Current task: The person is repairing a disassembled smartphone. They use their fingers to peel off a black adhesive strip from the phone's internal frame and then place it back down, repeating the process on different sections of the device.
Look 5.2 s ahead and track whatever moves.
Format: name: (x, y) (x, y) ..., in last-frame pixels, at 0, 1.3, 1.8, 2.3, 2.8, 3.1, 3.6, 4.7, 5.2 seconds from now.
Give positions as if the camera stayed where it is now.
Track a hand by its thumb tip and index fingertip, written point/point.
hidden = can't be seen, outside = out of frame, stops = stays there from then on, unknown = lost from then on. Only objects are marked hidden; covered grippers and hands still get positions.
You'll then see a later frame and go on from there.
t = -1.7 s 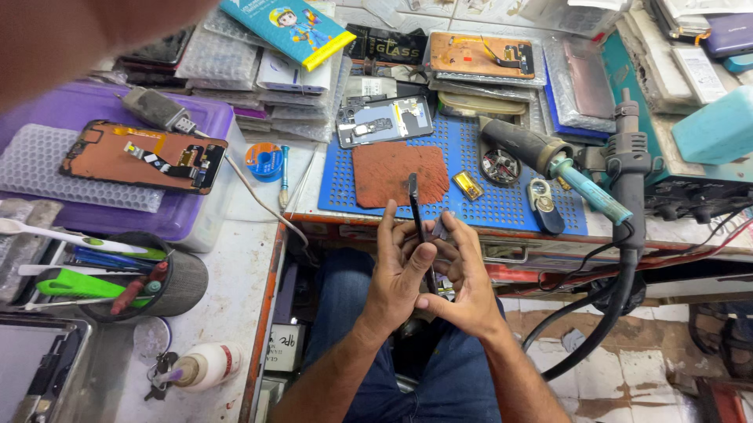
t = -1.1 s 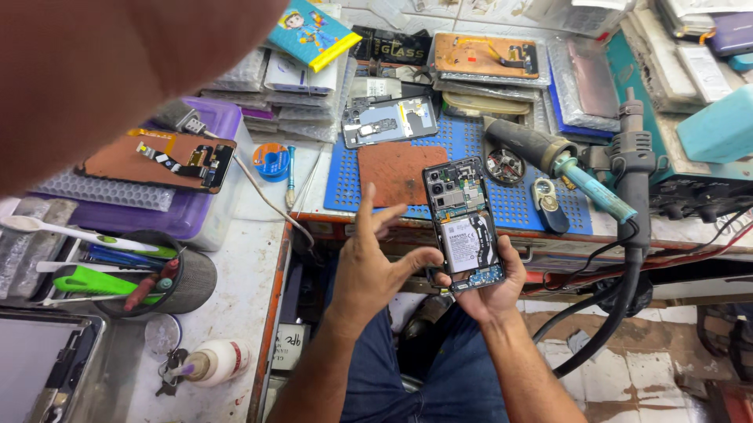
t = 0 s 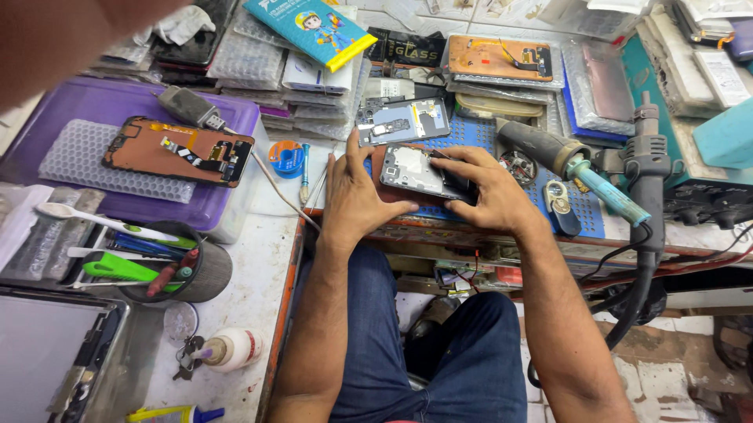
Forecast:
disassembled smartphone frame: (426, 175) (509, 156) (414, 161) (426, 175) stops
teal Force box: (309, 28) (386, 174) (400, 170) stops
black adhesive strip: (454, 182) hidden (444, 162) (450, 173) (418, 175) (417, 177) (402, 190) (390, 196) (389, 191)
left hand: (415, 210)/(350, 127) (473, 214)/(445, 189) (395, 199)/(340, 165) (412, 209)/(350, 148) (383, 206)/(372, 177) (380, 204)/(376, 189) stops
right hand: (451, 209)/(433, 161) (522, 220)/(520, 160) (442, 195)/(420, 143) (453, 205)/(443, 145) (408, 173)/(399, 164) (404, 190)/(398, 161) (396, 192)/(388, 181) (396, 195)/(388, 184) (396, 189)/(389, 179)

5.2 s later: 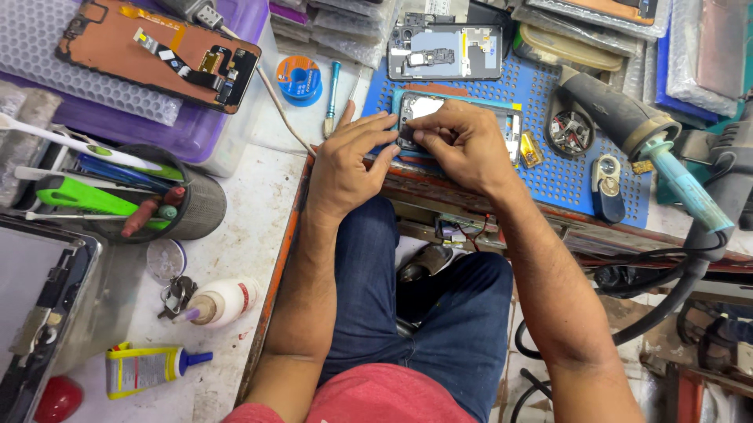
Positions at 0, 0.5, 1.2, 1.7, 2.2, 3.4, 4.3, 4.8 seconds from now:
left hand: (395, 148)/(396, 135) (394, 148)/(394, 135) (393, 146)/(394, 133) (393, 148)/(392, 133) (391, 148)/(392, 134) (391, 148)/(392, 133) (386, 146)/(388, 119) (392, 145)/(398, 125)
right hand: (421, 135)/(414, 123) (416, 144)/(410, 131) (419, 138)/(413, 125) (418, 145)/(411, 134) (420, 141)/(413, 130) (414, 147)/(404, 135) (420, 141)/(407, 131) (420, 141)/(409, 129)

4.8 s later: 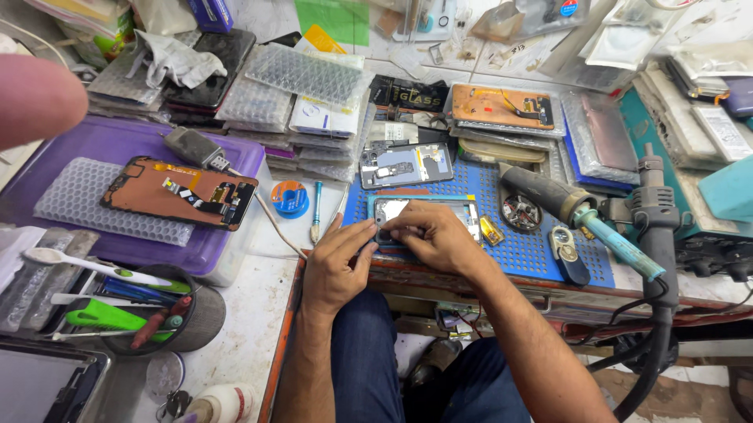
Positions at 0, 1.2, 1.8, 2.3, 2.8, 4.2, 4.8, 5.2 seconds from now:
left hand: (374, 242)/(376, 225) (374, 244)/(375, 227) (373, 245)/(374, 228) (376, 244)/(376, 224) (367, 235)/(364, 229) (371, 244)/(369, 240) stops

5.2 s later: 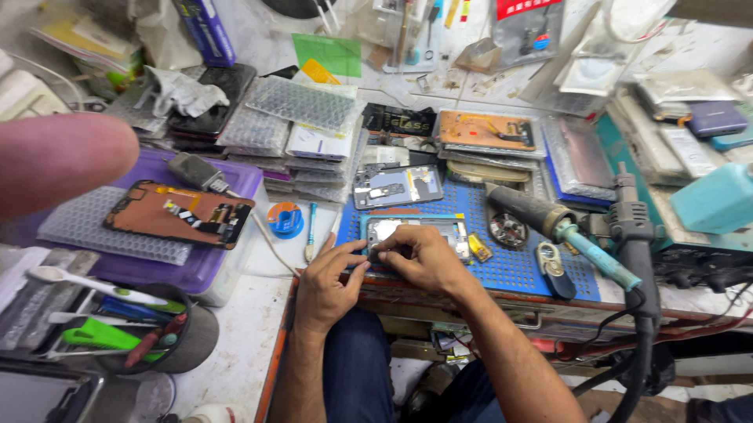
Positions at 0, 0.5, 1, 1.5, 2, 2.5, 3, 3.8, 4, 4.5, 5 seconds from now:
black adhesive strip: (386, 253) (383, 251) (383, 250) (387, 252) (387, 250) (386, 254) (391, 230) (432, 217) (433, 236) (434, 239) (440, 280)
left hand: (369, 263)/(365, 258) (365, 262)/(362, 257) (366, 263)/(362, 258) (367, 262)/(363, 258) (366, 263)/(358, 263) (367, 264)/(356, 260) (369, 277)/(366, 249) (380, 274)/(373, 254) (382, 270)/(377, 256) (384, 268)/(382, 261) (393, 258)/(380, 233)
right hand: (382, 257)/(377, 249) (383, 254)/(377, 246) (386, 251)/(383, 244) (384, 257)/(382, 251) (385, 252)/(385, 245) (386, 258)/(383, 251) (393, 231)/(394, 223) (439, 214)/(441, 200) (442, 235)/(428, 212) (434, 269)/(416, 200) (414, 285)/(469, 236)

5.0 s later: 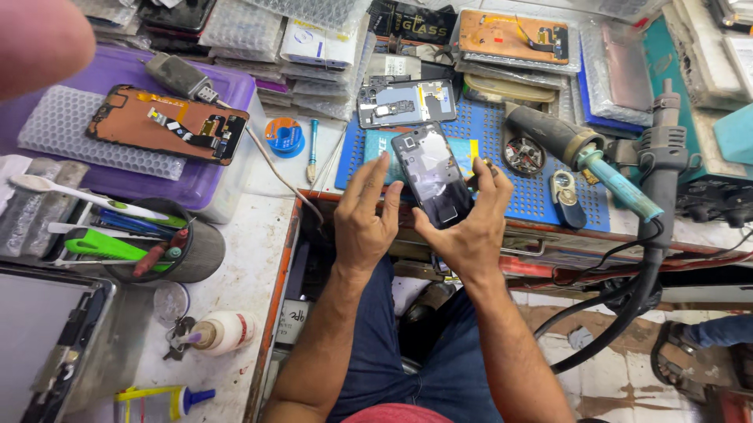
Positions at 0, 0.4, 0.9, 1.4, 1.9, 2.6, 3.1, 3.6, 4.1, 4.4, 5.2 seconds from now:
disassembled smartphone frame: (432, 176) (433, 191) (435, 200) (438, 202) (422, 183) (421, 189) (425, 191) stops
black adhesive strip: (446, 206) (444, 223) (445, 233) (445, 235) (427, 206) (425, 161) stops
left hand: (399, 181)/(387, 154) (408, 188)/(401, 166) (396, 175)/(398, 179) (401, 181)/(404, 185) (387, 205)/(427, 214) (428, 225)/(429, 218) (433, 225)/(433, 218) stops
right hand: (419, 210)/(482, 160) (412, 224)/(482, 190) (413, 235)/(479, 203) (410, 236)/(470, 202) (400, 202)/(463, 170) (417, 144)/(412, 126) (413, 147)/(411, 136) (418, 147)/(416, 137) (417, 148)/(414, 140) stops

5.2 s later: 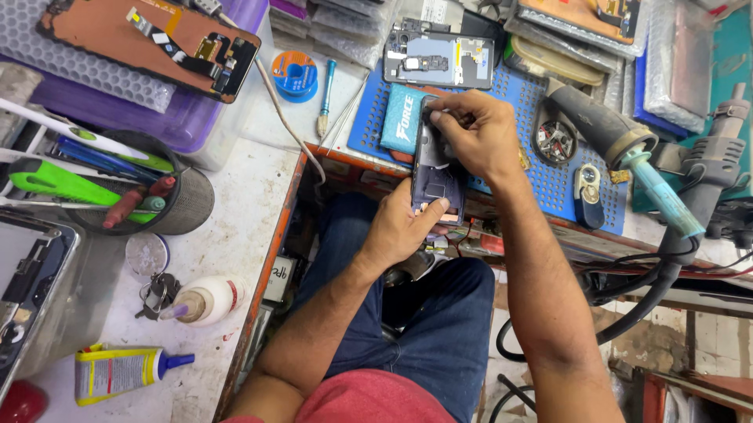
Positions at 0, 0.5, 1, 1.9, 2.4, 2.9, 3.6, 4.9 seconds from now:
black adhesive strip: (442, 135) (442, 138) (439, 147) (442, 135) (443, 145) (444, 134) (443, 144) (444, 153)
right hand: (436, 116)/(434, 106) (438, 118)/(438, 108) (435, 125)/(436, 118) (439, 113)/(442, 107) (437, 126)/(436, 117) (439, 114)/(441, 107) (437, 124)/(437, 117) (434, 137)/(435, 129)

